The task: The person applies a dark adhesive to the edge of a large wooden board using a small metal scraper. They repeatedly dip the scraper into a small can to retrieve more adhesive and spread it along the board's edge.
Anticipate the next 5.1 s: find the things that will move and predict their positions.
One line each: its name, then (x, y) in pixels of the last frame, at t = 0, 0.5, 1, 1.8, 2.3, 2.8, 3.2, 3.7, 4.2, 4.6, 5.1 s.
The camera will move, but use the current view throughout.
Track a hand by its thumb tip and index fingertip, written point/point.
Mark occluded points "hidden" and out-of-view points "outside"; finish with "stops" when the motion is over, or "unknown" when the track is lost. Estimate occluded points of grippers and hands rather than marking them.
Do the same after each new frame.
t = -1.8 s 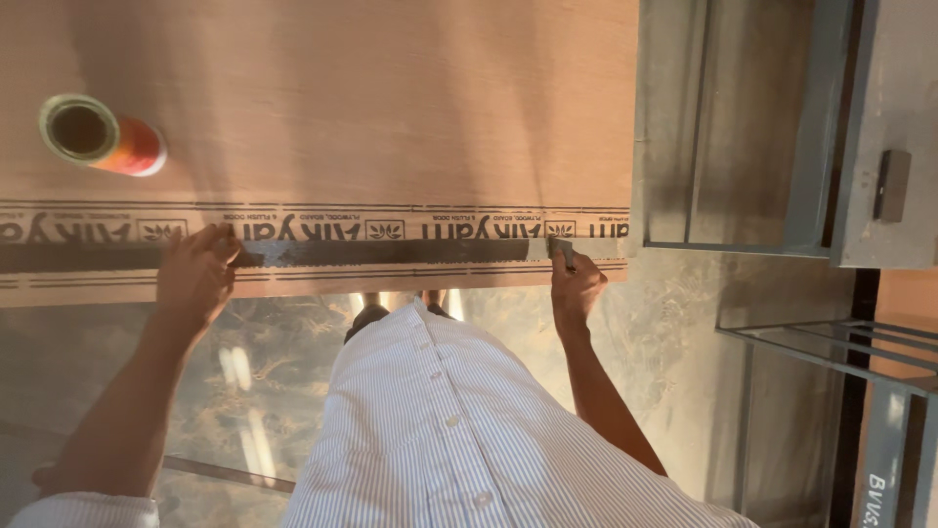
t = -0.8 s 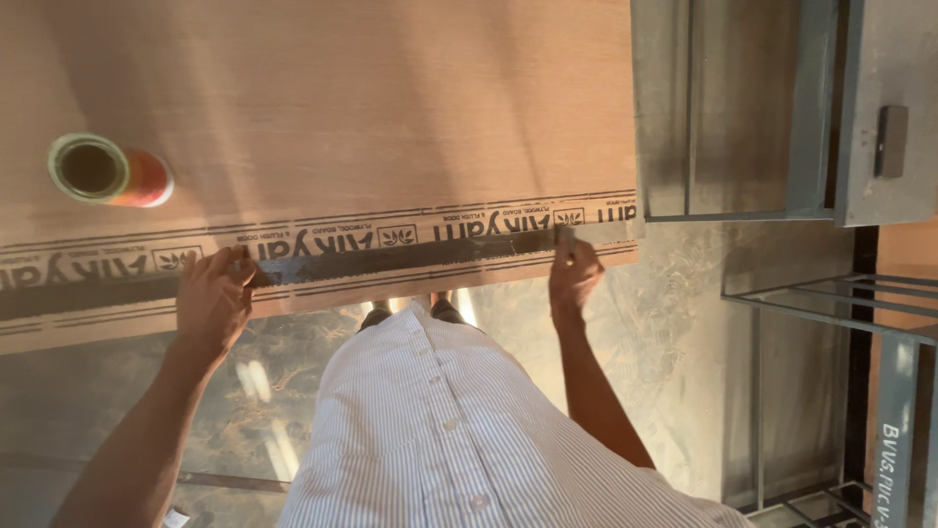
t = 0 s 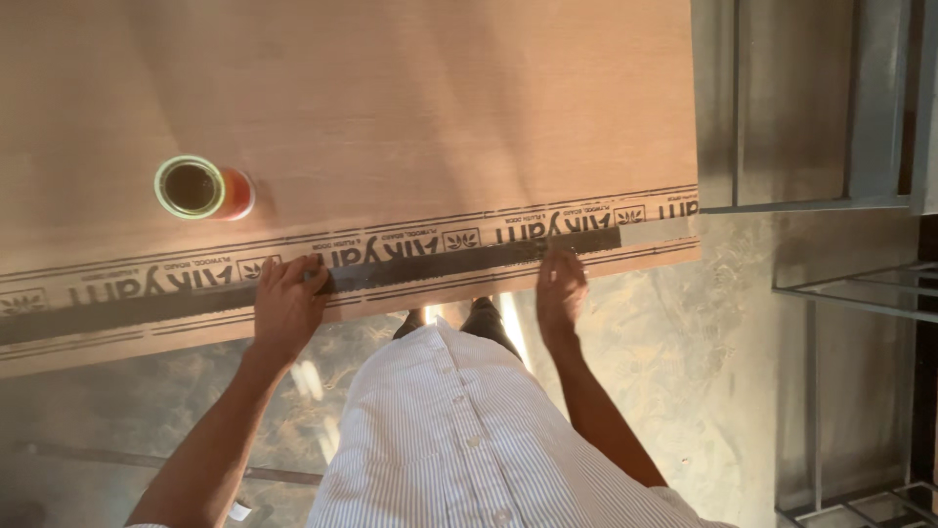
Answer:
small metal scraper: (550, 252) (481, 260) (411, 267) (379, 280) (338, 304) (332, 311) (172, 184) (169, 178) (200, 164) (240, 175) (201, 172)
left hand: (324, 297)/(324, 275) (315, 299)/(316, 274) (314, 300)/(312, 269) (316, 300)/(312, 269) (311, 297)/(299, 245) (291, 306)/(256, 268) (268, 354)/(232, 347) (290, 395)/(257, 395) (297, 392)/(266, 391) (300, 386)/(270, 384) (311, 373)/(295, 367)
right hand: (550, 253)/(548, 250) (473, 263)/(475, 257) (412, 275)/(411, 261) (387, 297)/(382, 269) (348, 318)/(337, 295) (337, 322)/(325, 305) (166, 188)/(161, 179) (178, 184)/(170, 184) (199, 165)/(188, 158) (239, 161)/(238, 168) (223, 186)/(226, 168)

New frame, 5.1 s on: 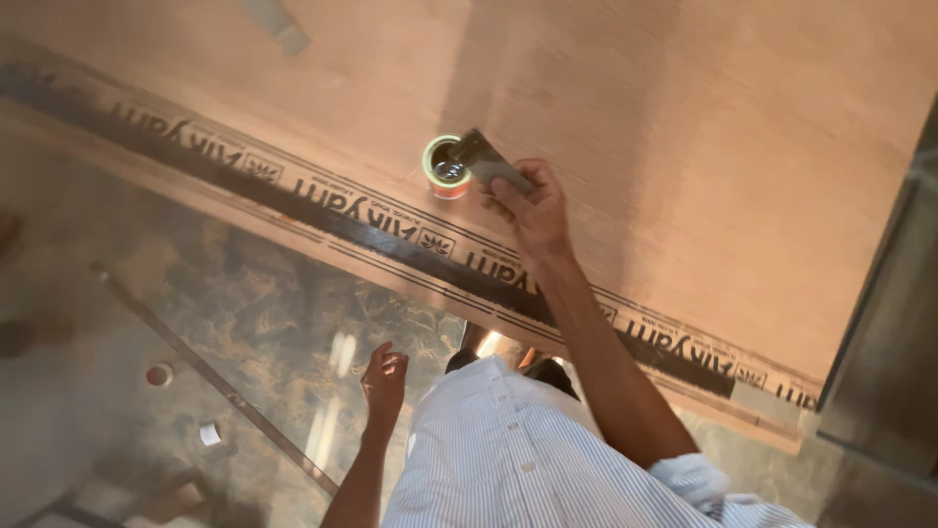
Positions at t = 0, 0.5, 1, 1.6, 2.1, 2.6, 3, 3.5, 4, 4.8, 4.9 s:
small metal scraper: (490, 163) (761, 414) (771, 434) (770, 428) (749, 423) (754, 430) (746, 433) (752, 438) (822, 444) (759, 412) (774, 422)
left hand: (403, 357)/(391, 343) (477, 337)/(476, 330) (672, 380)/(678, 358) (686, 387)/(693, 366) (652, 376)/(659, 352) (635, 369)/(643, 341) (626, 365)/(634, 337) (626, 368)/(632, 339) (607, 372)/(614, 338) (596, 370)/(610, 324) (598, 368)/(612, 324)
right hand: (497, 181)/(507, 170) (748, 400)/(759, 408) (768, 456)/(777, 459) (749, 449)/(767, 436) (722, 443)/(744, 429) (763, 451)/(763, 443) (753, 446)/(753, 448) (748, 451)/(752, 455) (825, 449)/(829, 452) (768, 421)/(766, 416) (781, 427)/(780, 420)

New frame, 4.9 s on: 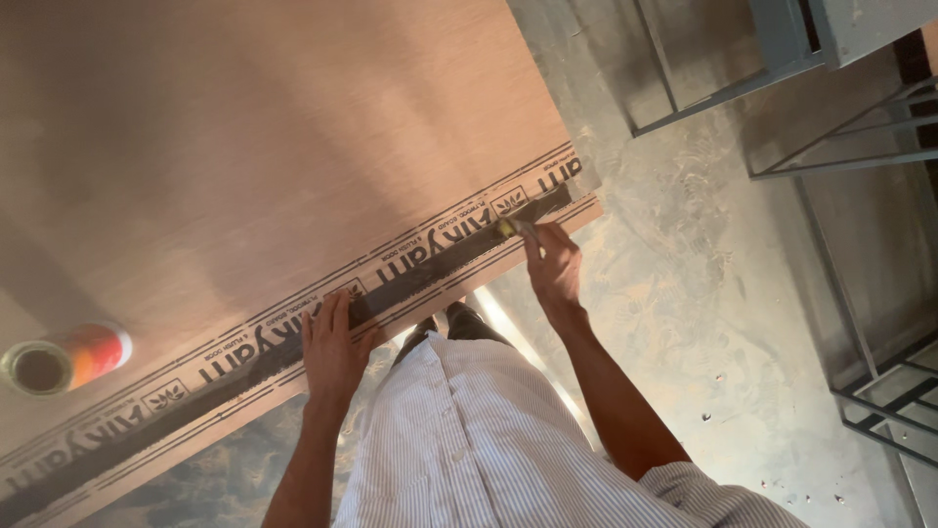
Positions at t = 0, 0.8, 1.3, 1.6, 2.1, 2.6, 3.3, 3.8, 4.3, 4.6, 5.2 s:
small metal scraper: (520, 232) (541, 214) (536, 220) (563, 205) (575, 192) (571, 192) (589, 181) (590, 184) (587, 189) (561, 212) (520, 227)
left hand: (376, 332)/(345, 292) (367, 335)/(338, 296) (355, 338)/(334, 297) stops
right hand: (527, 231)/(524, 225) (543, 218)/(541, 228) (543, 219)/(537, 218) (570, 209)/(571, 206) (580, 196)/(580, 192) (579, 192)/(574, 198) (599, 182)/(596, 184) (599, 190)/(592, 196) (587, 195)/(586, 189) (566, 216)/(563, 210) (525, 234)/(522, 229)

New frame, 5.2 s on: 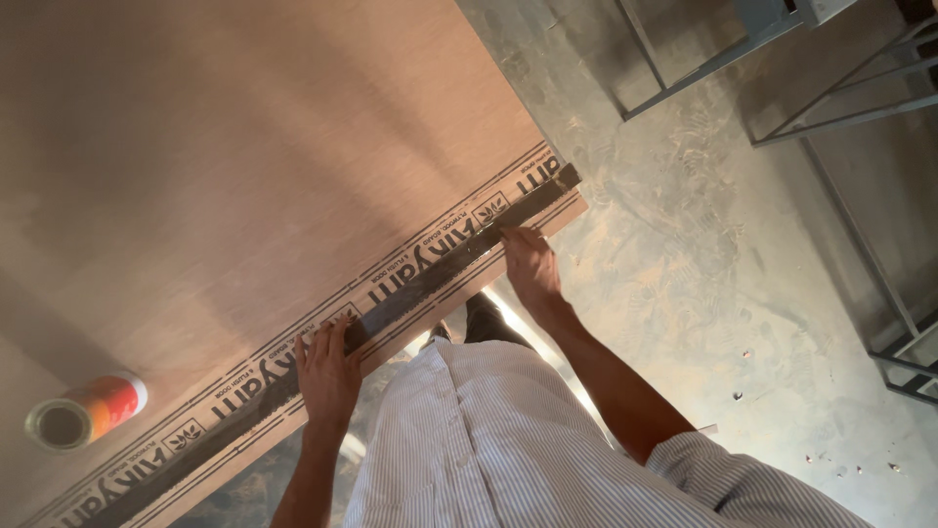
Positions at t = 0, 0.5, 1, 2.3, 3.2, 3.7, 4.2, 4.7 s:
small metal scraper: (503, 230) (511, 229) (550, 197) outside outside (372, 309) (458, 276) (453, 277)
left hand: (356, 352)/(342, 316) (356, 354)/(341, 317) (353, 356)/(340, 320) outside outside (226, 474)/(202, 457) (293, 418)/(261, 385) (295, 414)/(265, 382)
right hand: (508, 237)/(506, 232) (523, 232)/(520, 231) (556, 207)/(553, 210) outside outside/(10, 440) (371, 306)/(369, 299) (461, 276)/(455, 263) (456, 283)/(451, 272)

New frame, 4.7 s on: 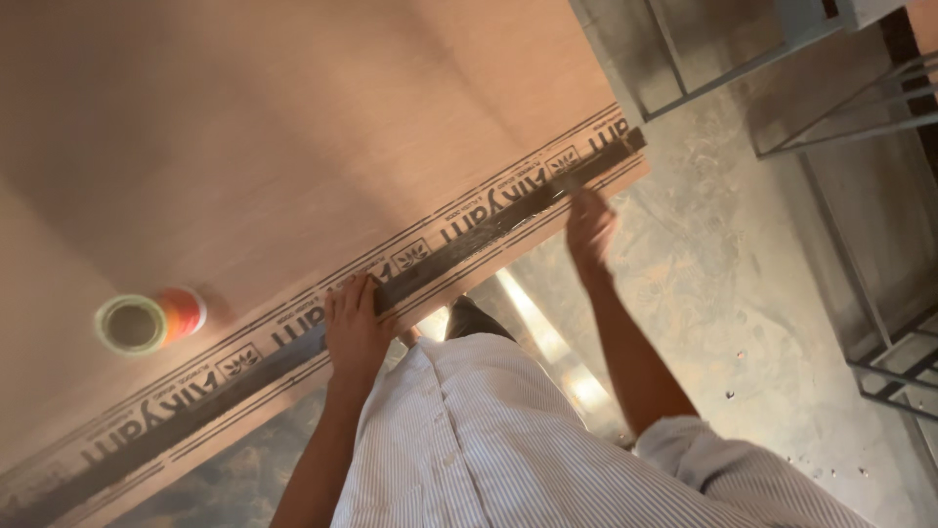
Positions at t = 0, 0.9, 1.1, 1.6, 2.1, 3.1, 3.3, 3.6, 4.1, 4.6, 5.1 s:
small metal scraper: (570, 186) (651, 128) (651, 128) (655, 128) (661, 126) (636, 128) (618, 140) (539, 199) (477, 256) (477, 247) (423, 296)
right hand: (574, 191)/(567, 183) (661, 131)/(657, 127) (663, 133)/(657, 124) (670, 129)/(665, 123) (672, 126)/(664, 133) (647, 122)/(643, 133) (625, 149)/(612, 142) (545, 200)/(537, 194) (500, 265)/(486, 249) (480, 258)/(476, 237) (431, 304)/(420, 286)

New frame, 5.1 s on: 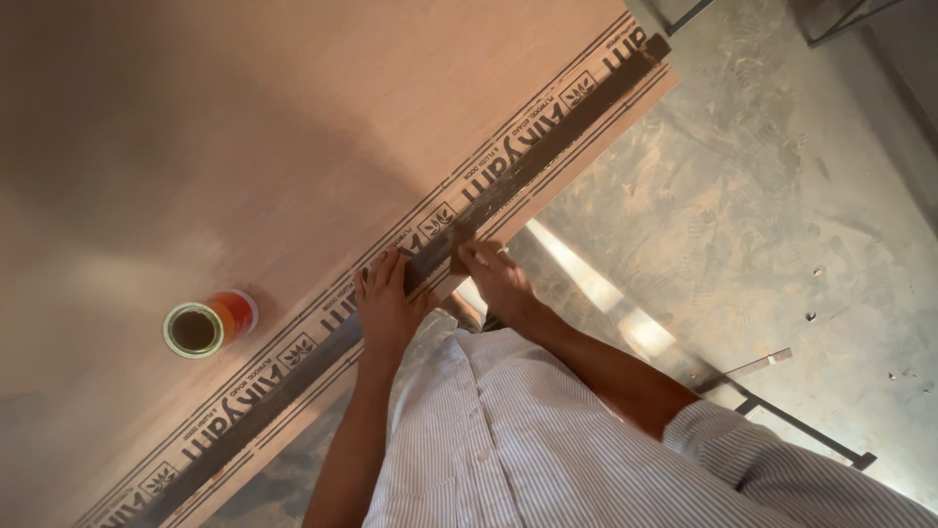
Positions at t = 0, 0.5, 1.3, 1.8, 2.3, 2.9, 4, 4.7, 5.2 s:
small metal scraper: (462, 249) (464, 234) (516, 177) (575, 138) (548, 165) (455, 244) (466, 206) (324, 223) (164, 340)
left hand: (430, 294)/(401, 256) (421, 293)/(399, 257) (414, 295)/(399, 258) (412, 295)/(400, 258) (412, 295)/(402, 259) (424, 299)/(400, 261) outside unknown
right hand: (471, 256)/(456, 240) (476, 250)/(470, 233) (519, 176)/(532, 184) (573, 130)/(572, 131) (554, 164)/(549, 166) (472, 244)/(462, 231) (474, 213)/(471, 210) (328, 227)/(334, 221) (163, 342)/(161, 333)

